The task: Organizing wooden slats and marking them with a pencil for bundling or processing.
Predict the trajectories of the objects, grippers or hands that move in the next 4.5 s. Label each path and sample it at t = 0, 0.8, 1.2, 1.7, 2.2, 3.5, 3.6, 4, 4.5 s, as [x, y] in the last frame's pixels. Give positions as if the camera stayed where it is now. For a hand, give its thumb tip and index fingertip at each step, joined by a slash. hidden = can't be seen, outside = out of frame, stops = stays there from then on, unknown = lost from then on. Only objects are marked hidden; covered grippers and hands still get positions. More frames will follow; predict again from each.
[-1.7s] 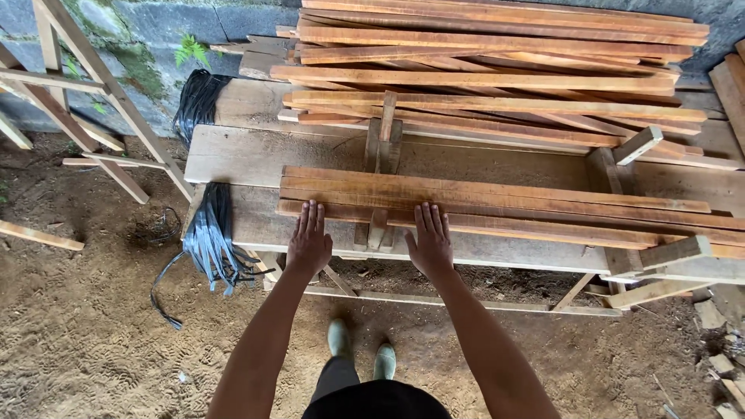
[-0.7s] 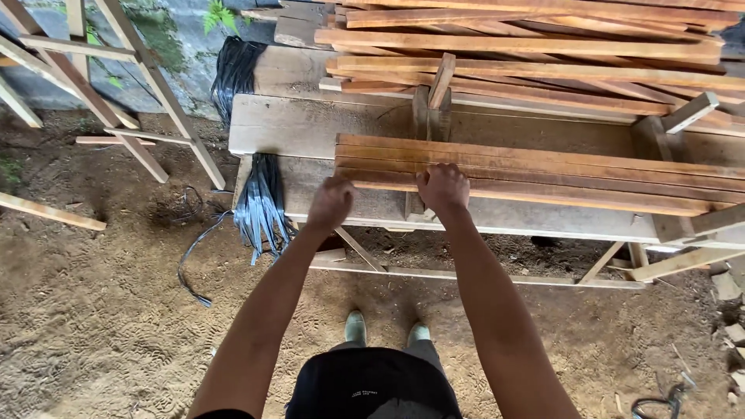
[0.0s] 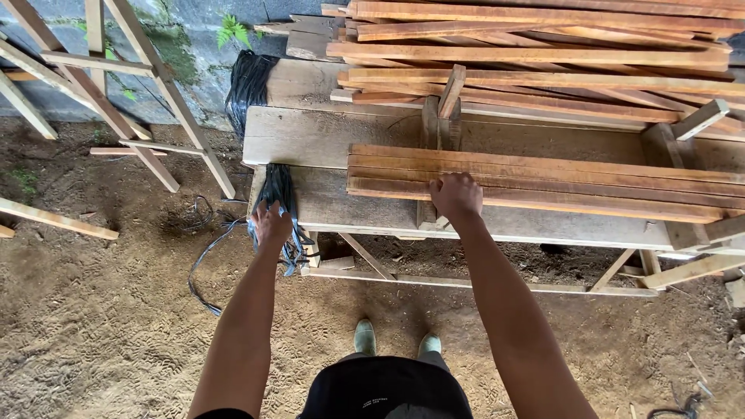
black plastic tying strip: hidden [313, 208] [398, 185] [503, 207] [558, 214] [569, 139] [566, 136] [584, 138] [609, 136]
left hand: [285, 214]/[278, 203] [311, 186]/[313, 180] [402, 208]/[407, 203] [476, 223]/[475, 205] [549, 205]/[552, 207] [479, 118]/[485, 128] [490, 115]/[493, 124] [569, 134]/[567, 138] [581, 127]/[586, 131]
right hand: [439, 184]/[442, 191] [437, 186]/[445, 194] [436, 188]/[443, 212] [505, 213]/[493, 227] [578, 224]/[565, 225] [648, 156]/[647, 154] [638, 160]/[643, 155] [593, 140]/[586, 122] [618, 142]/[614, 144]

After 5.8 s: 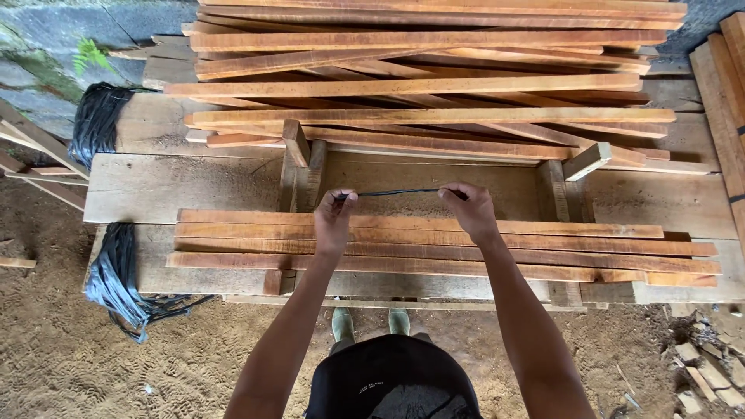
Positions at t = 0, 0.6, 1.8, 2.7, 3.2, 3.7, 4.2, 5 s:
black plastic tying strip: [413, 191] [427, 182] [436, 196] [375, 235] [376, 240] [346, 238] [342, 226] [343, 225]
left hand: [353, 194]/[355, 193] [347, 230]/[353, 228] [368, 282]/[361, 276] [356, 281]/[359, 293] [343, 257]/[340, 270] [333, 197]/[345, 207] [339, 196]/[351, 198] [338, 200]/[340, 196]
right hand: [440, 194]/[440, 190] [428, 186]/[430, 181] [380, 217]/[380, 220] [369, 228]/[366, 225] [372, 217]/[367, 219] [361, 189]/[361, 201] [359, 199]/[362, 206] [367, 194]/[365, 192]

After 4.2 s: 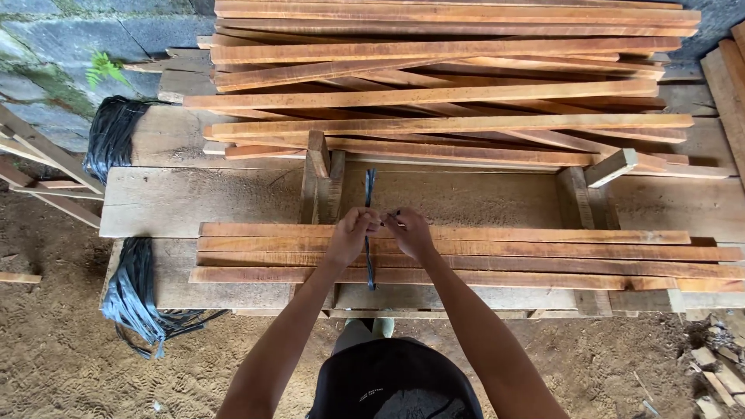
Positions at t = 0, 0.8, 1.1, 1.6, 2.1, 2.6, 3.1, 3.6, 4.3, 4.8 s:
black plastic tying strip: [369, 242] [370, 242] [354, 242] [358, 221] [369, 223] [363, 223] [356, 227] [356, 220] stops
left hand: [367, 213]/[377, 214] [364, 216]/[365, 212] [359, 216]/[361, 214] [356, 219]/[356, 209] [363, 224]/[368, 216] [358, 224]/[359, 212] [355, 214]/[354, 206] [356, 212]/[356, 209] [363, 221]/[359, 216] [360, 218]/[360, 214]
right hand: [386, 215]/[388, 222] [394, 210]/[392, 208] [378, 205]/[377, 213] [365, 202]/[369, 208] [370, 203]/[373, 209] [374, 203]/[373, 207] [376, 206]/[373, 200] [371, 211]/[370, 204] [381, 211]/[374, 206] [379, 211]/[373, 211]

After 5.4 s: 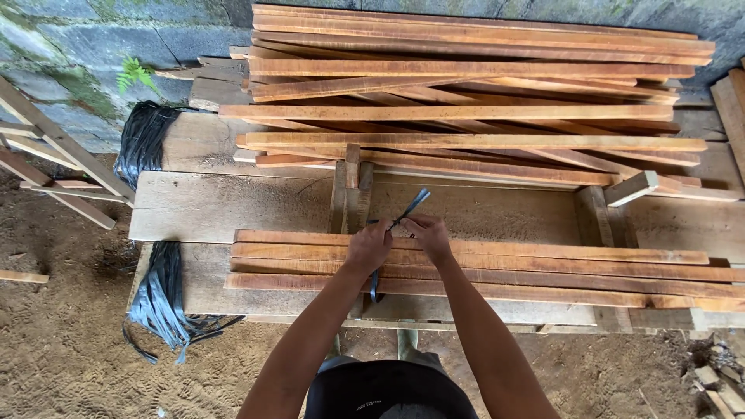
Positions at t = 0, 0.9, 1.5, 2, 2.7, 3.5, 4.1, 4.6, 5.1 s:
left hand: [385, 232]/[389, 224] [382, 227]/[378, 229] [383, 226]/[382, 237] [378, 218]/[379, 225] [378, 220]/[376, 219] [370, 223]/[366, 217] [373, 230]/[368, 224] stops
right hand: [402, 218]/[401, 223] [392, 228]/[390, 226] [392, 223]/[389, 216] [394, 230]/[395, 220] [400, 212]/[399, 221] [390, 217]/[387, 223] [396, 220]/[394, 225] [393, 214]/[391, 219] [384, 220]/[387, 225]

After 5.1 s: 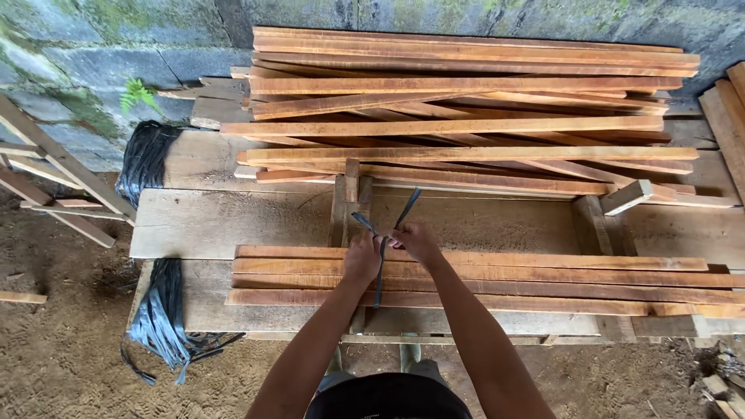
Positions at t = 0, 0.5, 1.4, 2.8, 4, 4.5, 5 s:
black plastic tying strip: [383, 248] [385, 250] [388, 227] [380, 252] [371, 247] [378, 250] [379, 254]
left hand: [378, 238]/[373, 239] [378, 252]/[375, 256] [382, 230]/[384, 227] [377, 262]/[385, 266] [367, 250]/[379, 259] [371, 254]/[382, 255] [372, 257]/[384, 257]
right hand: [388, 232]/[391, 236] [395, 232]/[396, 239] [393, 239]/[393, 244] [388, 231]/[397, 239] [390, 210]/[397, 219] [386, 209]/[383, 219] [377, 211]/[379, 224]

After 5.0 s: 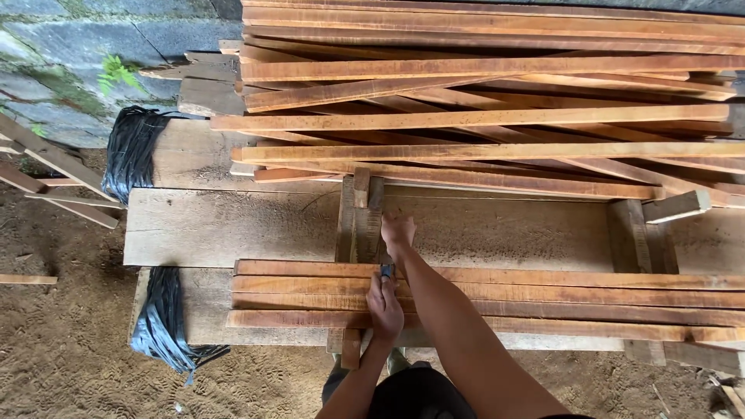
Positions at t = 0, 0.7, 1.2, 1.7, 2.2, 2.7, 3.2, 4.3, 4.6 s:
left hand: [380, 276]/[393, 274] [382, 283]/[382, 273] [380, 285]/[390, 287] [375, 274]/[381, 268] [382, 284]/[376, 273] [381, 282]/[392, 279] [382, 283]/[383, 273] [382, 275]/[375, 266] [381, 277]/[391, 275]
right hand: [387, 215]/[388, 230] [393, 221]/[395, 235] [382, 216]/[397, 219] [391, 214]/[390, 232] [389, 219]/[387, 234] [391, 219]/[396, 238] [394, 219]/[391, 234] stops

